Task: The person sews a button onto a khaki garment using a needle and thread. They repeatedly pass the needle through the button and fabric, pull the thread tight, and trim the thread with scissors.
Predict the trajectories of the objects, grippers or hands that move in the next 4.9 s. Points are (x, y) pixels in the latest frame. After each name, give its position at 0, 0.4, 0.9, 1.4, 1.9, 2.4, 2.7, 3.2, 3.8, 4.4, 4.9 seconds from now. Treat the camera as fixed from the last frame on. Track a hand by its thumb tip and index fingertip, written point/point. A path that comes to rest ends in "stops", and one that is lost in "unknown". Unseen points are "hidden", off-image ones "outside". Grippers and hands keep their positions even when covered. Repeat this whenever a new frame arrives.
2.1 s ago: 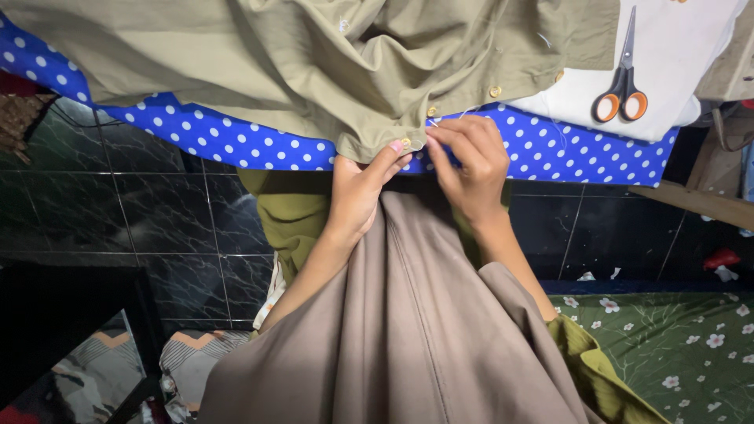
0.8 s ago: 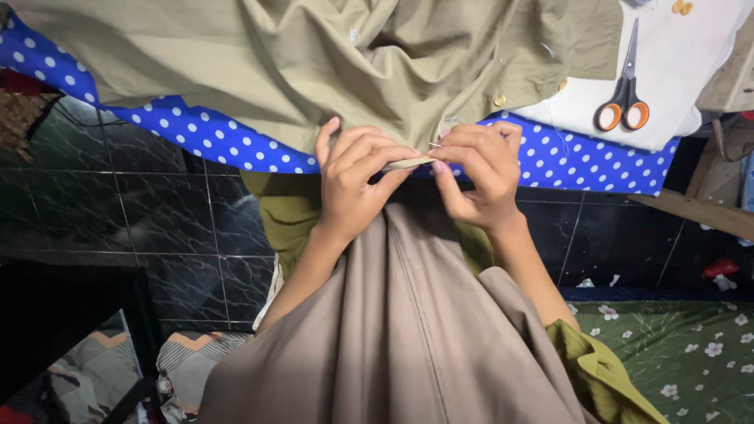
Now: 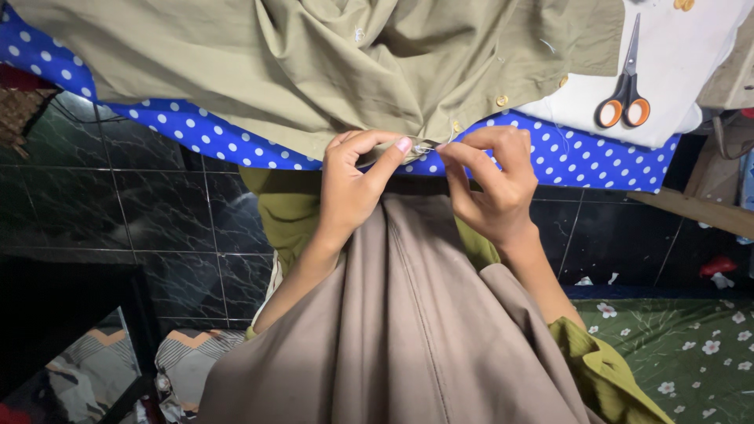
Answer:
sewing needle with thread: (430, 144) (429, 143) (427, 146) (433, 146) (431, 148) (430, 148) (422, 147) (391, 167) (411, 160) (420, 147) (420, 147)
left hand: (405, 143)/(403, 143) (407, 144)/(403, 142) (409, 149)/(408, 145) (407, 152)/(413, 149) (408, 153)/(410, 150) (411, 153)/(416, 150) (412, 152)/(418, 148) (406, 129)/(410, 127) stops
right hand: (451, 155)/(447, 149) (448, 156)/(444, 150) (447, 155)/(440, 151) (454, 156)/(449, 149) (451, 156)/(445, 152) (441, 152)/(447, 147) (422, 157)/(423, 149) (383, 199)/(385, 195) (419, 164)/(424, 156) (428, 154)/(432, 149) (425, 154)/(429, 149)

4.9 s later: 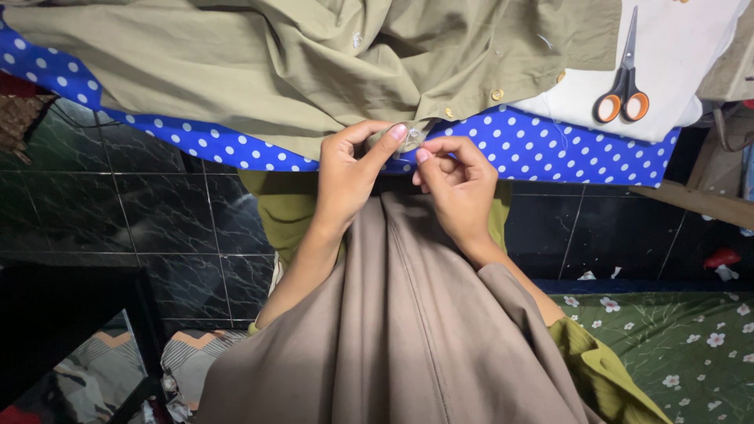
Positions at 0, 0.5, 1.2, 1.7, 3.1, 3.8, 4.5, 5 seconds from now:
khaki shirt: (342, 64) (343, 64) (342, 64) (342, 66) (222, 106) (228, 36) outside outside
black and orange scissors: (626, 78) (626, 78) (626, 78) (626, 78) (496, 65) (458, 95) (456, 130) (458, 116)
sewing needle with thread: (416, 146) (444, 136) (544, 116) (585, 59) stops
left hand: (399, 132)/(404, 131) (401, 130)/(406, 131) (402, 127)/(406, 125) (403, 131)/(407, 127) (355, 164)/(353, 153) (340, 109)/(343, 101) (422, 62)/(427, 63) (430, 66)/(433, 71)
right hand: (422, 153)/(426, 148) (461, 145)/(458, 135) (552, 123)/(575, 107) (419, 145)/(420, 144) (471, 99)/(478, 83) (454, 134)/(458, 102) (456, 170)/(431, 156) (460, 153)/(431, 141)

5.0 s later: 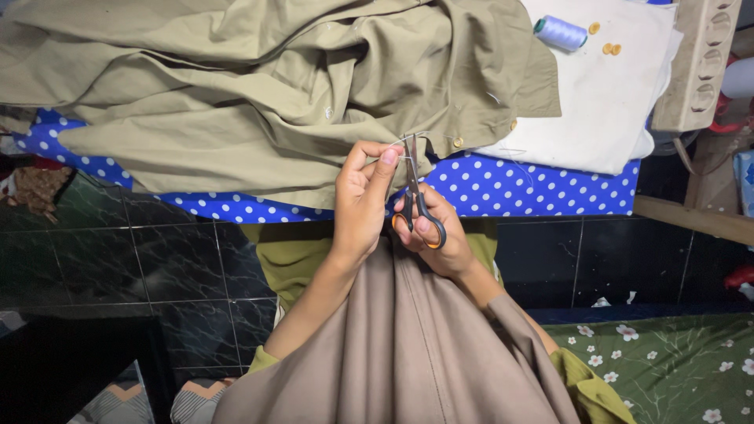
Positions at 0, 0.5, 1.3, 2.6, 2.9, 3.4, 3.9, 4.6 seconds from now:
black and orange scissors: (415, 194) (477, 178) (556, 173) (591, 130) stops
sewing needle with thread: (512, 150) (434, 140) (441, 127) (464, 161) (459, 168) (460, 175) stops
left hand: (390, 154)/(394, 155) (381, 155)/(386, 150) (377, 139)/(387, 136) (449, 175)/(455, 167) (448, 177)/(451, 169) (447, 182)/(448, 175) (446, 182)/(447, 173) (450, 189)/(453, 175)
right hand: (422, 221)/(401, 207) (450, 195)/(474, 182) (548, 213)/(559, 156) (464, 180)/(476, 165) (464, 180)/(470, 174) (458, 180)/(476, 175) (464, 178)/(473, 174) (462, 191)/(459, 186)

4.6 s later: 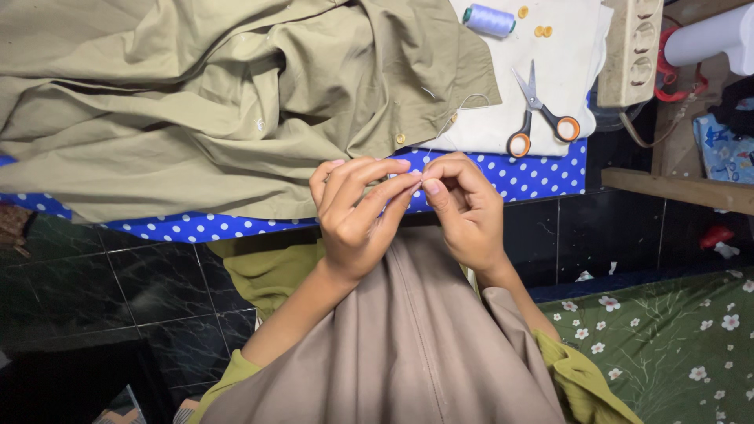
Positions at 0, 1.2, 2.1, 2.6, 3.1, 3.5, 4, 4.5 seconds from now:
sewing needle with thread: (422, 173) (424, 169) (494, 135) (515, 112) (500, 126) (511, 98) (527, 38) hidden
yellow button: (522, 13) (522, 13) (522, 13) (522, 13) (522, 13) (522, 13) (527, 24) (505, 73)
left hand: (412, 186)/(411, 173) (398, 175)/(393, 170) (489, 141)/(490, 139) (505, 146)/(501, 145) (502, 138)/(494, 137) (502, 144)/(497, 145) (506, 145)/(504, 131) (511, 167)/(511, 145)
right hand: (427, 185)/(425, 181) (441, 169)/(443, 166) (507, 134)/(475, 138) (534, 87)/(517, 76) (512, 91)/(514, 61) (518, 101)/(522, 100) (529, 33)/(533, 20) (509, 79)/(517, 71)

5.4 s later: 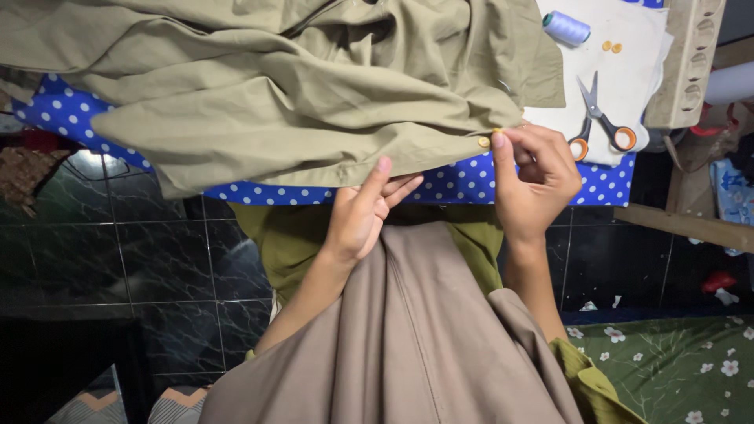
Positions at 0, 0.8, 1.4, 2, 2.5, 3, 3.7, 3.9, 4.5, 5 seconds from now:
khaki shirt: (318, 88) (297, 114) (288, 122) (279, 125) (287, 134) (294, 149) (300, 167) stops
sewing needle with thread: hidden hidden hidden (496, 112) (510, 139) hidden hidden hidden hidden (421, 224)
yellow button: (497, 131) (429, 183) (472, 124) (471, 119) (498, 150) (475, 167) (408, 214) stops
left hand: (382, 162)/(408, 155) (391, 178)/(410, 166) (284, 164)/(312, 156) (334, 146)/(323, 133) (401, 161)/(385, 150) (397, 193)/(400, 170) (404, 213)/(407, 203) (404, 212)/(406, 203) (400, 207)/(402, 203) (400, 209)/(399, 206)
right hand: (499, 134)/(507, 130) (439, 186)/(441, 180) (483, 126)/(481, 117) (483, 121)/(481, 114) (513, 152)/(508, 143) (487, 168)/(485, 170) (418, 213)/(422, 209) (418, 218)/(424, 211) (409, 215)/(418, 210) (409, 236)/(421, 241)

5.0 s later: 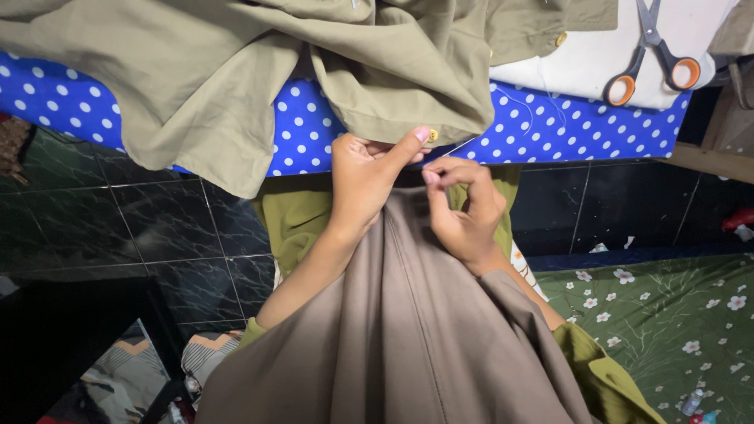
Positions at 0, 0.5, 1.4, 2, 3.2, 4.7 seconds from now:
sewing needle with thread: (445, 155) (432, 155) (438, 153) (440, 151) (438, 149) (509, 127)
right hand: (429, 169)/(444, 175) (434, 159)/(441, 154) (440, 156)/(446, 151) (441, 155)/(447, 151) (438, 156)/(449, 142) (578, 111)/(573, 96)

